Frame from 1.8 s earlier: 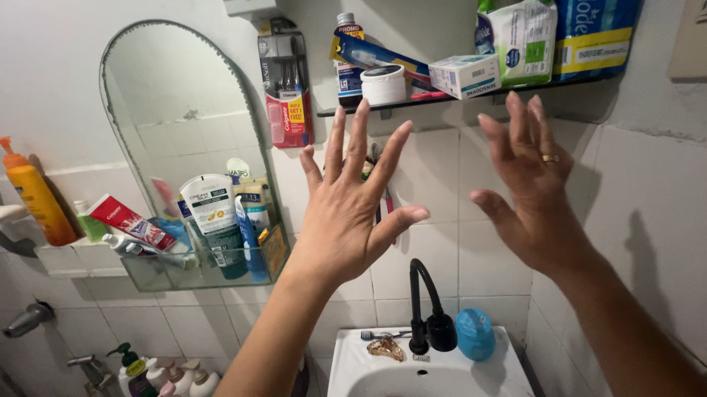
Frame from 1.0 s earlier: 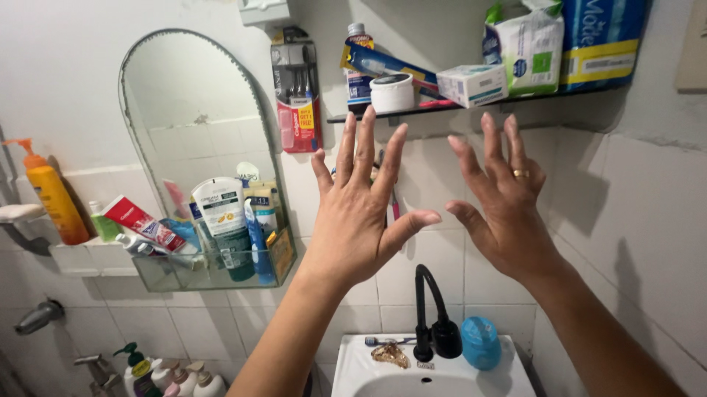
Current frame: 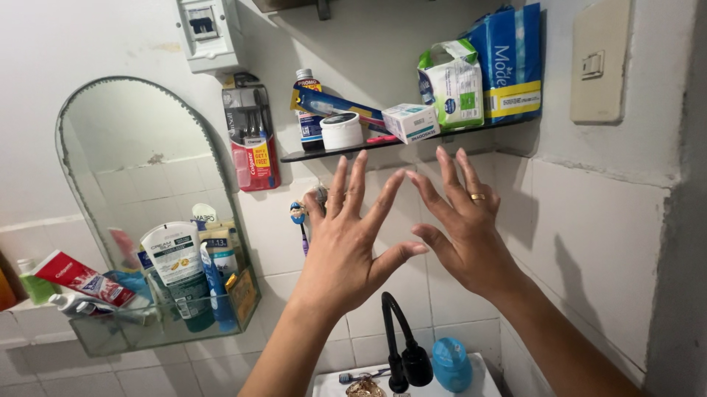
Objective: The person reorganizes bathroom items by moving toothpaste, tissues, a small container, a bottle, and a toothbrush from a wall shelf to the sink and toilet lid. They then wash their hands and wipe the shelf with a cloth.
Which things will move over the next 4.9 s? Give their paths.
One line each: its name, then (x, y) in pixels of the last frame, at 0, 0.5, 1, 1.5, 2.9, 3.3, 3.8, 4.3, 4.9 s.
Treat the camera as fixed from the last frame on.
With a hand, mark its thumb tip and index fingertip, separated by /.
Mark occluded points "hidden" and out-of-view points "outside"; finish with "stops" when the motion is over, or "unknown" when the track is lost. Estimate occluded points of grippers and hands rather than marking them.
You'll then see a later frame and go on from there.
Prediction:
Sensodyne toothpaste box: (411, 122) (411, 122) (411, 122) (407, 122) (454, 132) (459, 153) (432, 175) (411, 191) (380, 238)
pink double-ended silicone face brush: hidden hidden hidden hidden hidden hidden (439, 138) (416, 149) (386, 199)
left hand: (425, 249)/(400, 173) (423, 254)/(401, 178) (423, 256)/(400, 180) (421, 252)/(395, 177) (441, 129)/(462, 130) (454, 147)/(463, 133) (436, 174)/(437, 163) (425, 213)/(409, 173) (394, 255)/(379, 217)
right hand: (411, 231)/(414, 174) (404, 231)/(407, 179) (413, 184)/(453, 115) (389, 142)/(418, 94) (448, 167)/(479, 126) (453, 200)/(493, 159) (429, 251)/(462, 192) (456, 226)/(448, 194) (411, 276)/(410, 237)

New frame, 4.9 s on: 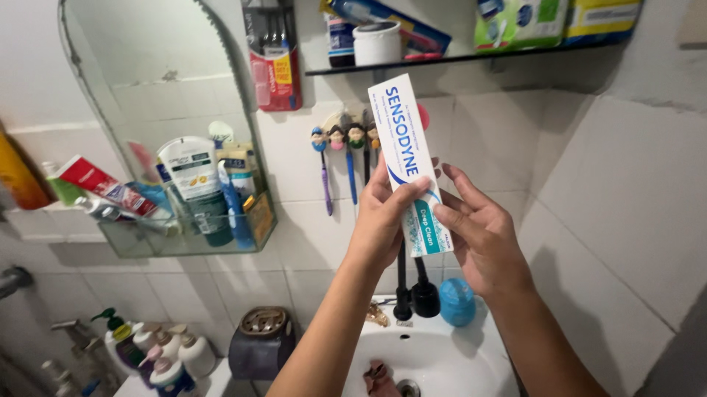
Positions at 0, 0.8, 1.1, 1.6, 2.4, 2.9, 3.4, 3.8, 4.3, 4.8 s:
Sensodyne toothpaste box: (410, 164) (327, 221) (323, 248) (311, 277) (311, 301) (317, 305) (319, 304) (318, 304) (345, 336) (345, 336)
pink double-ended silicone face brush: (424, 119) (346, 206) (341, 226) (309, 268) (308, 299) (317, 305) (317, 303) (317, 304) (347, 337) (347, 337)
left hand: (424, 182)/(412, 141) (346, 228)/(329, 196) (334, 253)/(321, 232) (324, 283)/(316, 267) (319, 313)/(321, 313) (333, 323)/(333, 316) (338, 320)/(325, 314) (345, 314)/(323, 311) (351, 283)/(329, 269) (378, 240)/(351, 209)
right hand: (440, 207)/(442, 168) (369, 227)/(363, 213) (359, 244)/(357, 230) (341, 289)/(331, 274) (333, 337)/(323, 316) (342, 338)/(334, 326) (347, 336)/(333, 313) (346, 332)/(338, 305) (352, 307)/(344, 277) (369, 265)/(363, 227)

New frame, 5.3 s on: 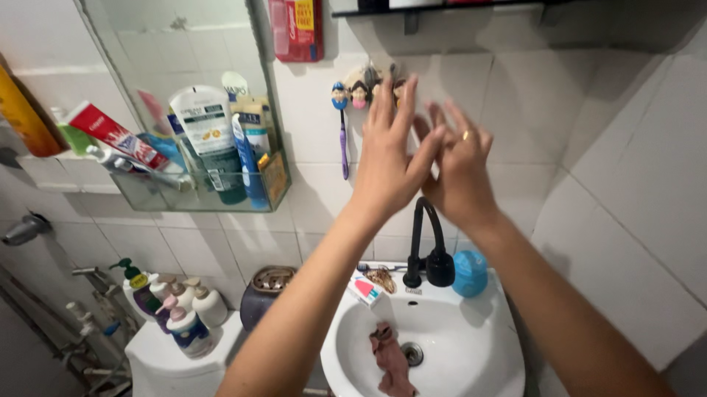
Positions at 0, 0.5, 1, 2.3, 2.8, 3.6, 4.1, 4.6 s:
left hand: (441, 134)/(411, 78) (524, 55)/outside outside outside outside outside outside (694, 9)/outside
right hand: (416, 157)/(419, 115) (473, 84)/(488, 29) outside outside outside outside outside outside

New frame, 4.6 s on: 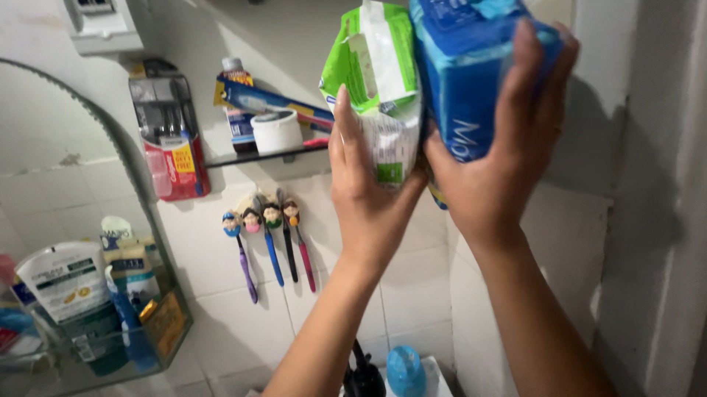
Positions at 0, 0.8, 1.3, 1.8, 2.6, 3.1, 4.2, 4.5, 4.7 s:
green and white wipes pack: (373, 94) (404, 267) (418, 311) (423, 333) (426, 334) (426, 326) (439, 334) (421, 370) (421, 370)
blue Modess pad pack: (481, 88) (490, 253) (483, 303) (479, 329) (466, 335) (463, 342) (474, 348) (480, 371) (480, 371)
left hand: (428, 159)/(335, 100) (456, 327)/(390, 269) (458, 367)/(403, 308) (457, 385)/(408, 329) (449, 383)/(412, 338) (440, 377)/(407, 333) (452, 377)/(413, 325) (440, 354)/(410, 308) (429, 340)/(402, 294)
right hand: (436, 133)/(520, 71) (465, 297)/(534, 272) (462, 336)/(514, 303) (458, 360)/(503, 325) (451, 369)/(476, 331) (451, 394)/(468, 350) (449, 386)/(458, 351) (432, 359)/(443, 324) (417, 339)/(429, 303)

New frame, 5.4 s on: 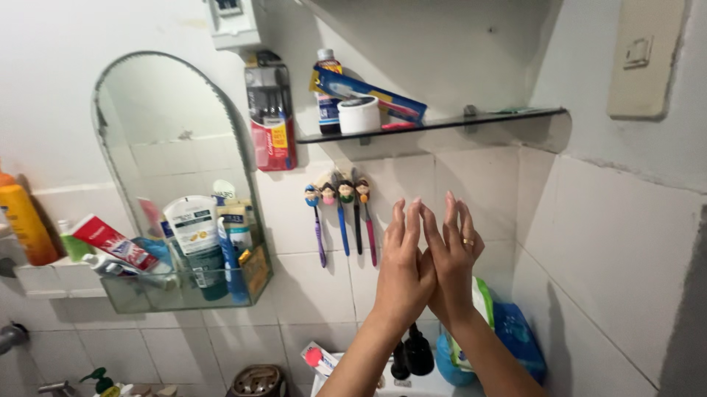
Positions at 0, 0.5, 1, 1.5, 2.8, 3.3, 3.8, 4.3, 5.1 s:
small white jar with black label: (359, 115) (359, 115) (359, 115) (357, 109) (361, 104) (341, 100) (340, 111) (349, 167) (355, 310)
small pink-handled tool: (398, 126) (398, 126) hidden hidden (408, 111) (394, 113) (380, 130) (381, 191) (374, 336)
toothbrush in blue packaging: (369, 95) (369, 95) (369, 95) (369, 95) (363, 86) (358, 127) (358, 127) (358, 127) hidden
left hand: (427, 252)/(414, 201) (409, 227)/(398, 171) (382, 162)/(367, 97) (375, 137)/(352, 72) (371, 106)/(320, 69) (333, 82)/(310, 92) (336, 111)/(279, 82) (344, 191)/(283, 131) (359, 335)/(307, 278)
right hand: (419, 246)/(424, 207) (400, 222)/(406, 179) (377, 158)/(385, 111) (371, 137)/(376, 99) (420, 113)/(413, 106) (402, 119)/(397, 115) (391, 136)/(385, 121) (388, 198)/(387, 191) (381, 343)/(377, 326)

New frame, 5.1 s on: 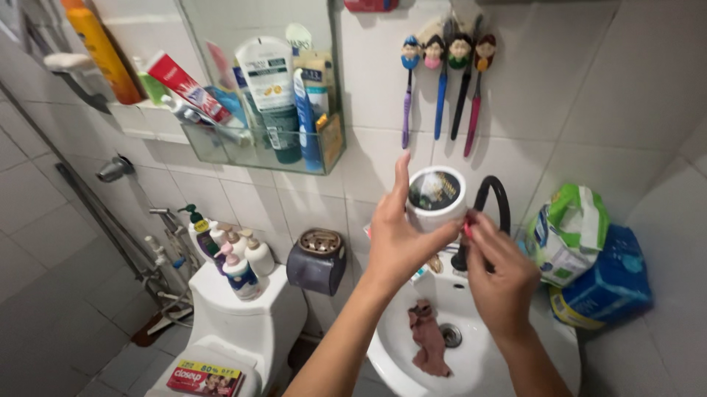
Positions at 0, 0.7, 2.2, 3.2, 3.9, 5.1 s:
small white jar with black label: (435, 198) (454, 261) (485, 282) (481, 283) hidden hidden
small pink-handled tool: (467, 229) (477, 291) hidden hidden hidden hidden
left hand: (458, 225)/(405, 150) (469, 281)/(432, 224) (491, 274)/(482, 249) (486, 288)/(476, 255) (482, 289)/(472, 257) (462, 217)/(462, 168)
right hand: (473, 238)/(474, 220) (481, 298)/(481, 283) (495, 284)/(489, 275) (495, 281)/(494, 276) (490, 285)/(485, 277) (462, 223)/(468, 185)

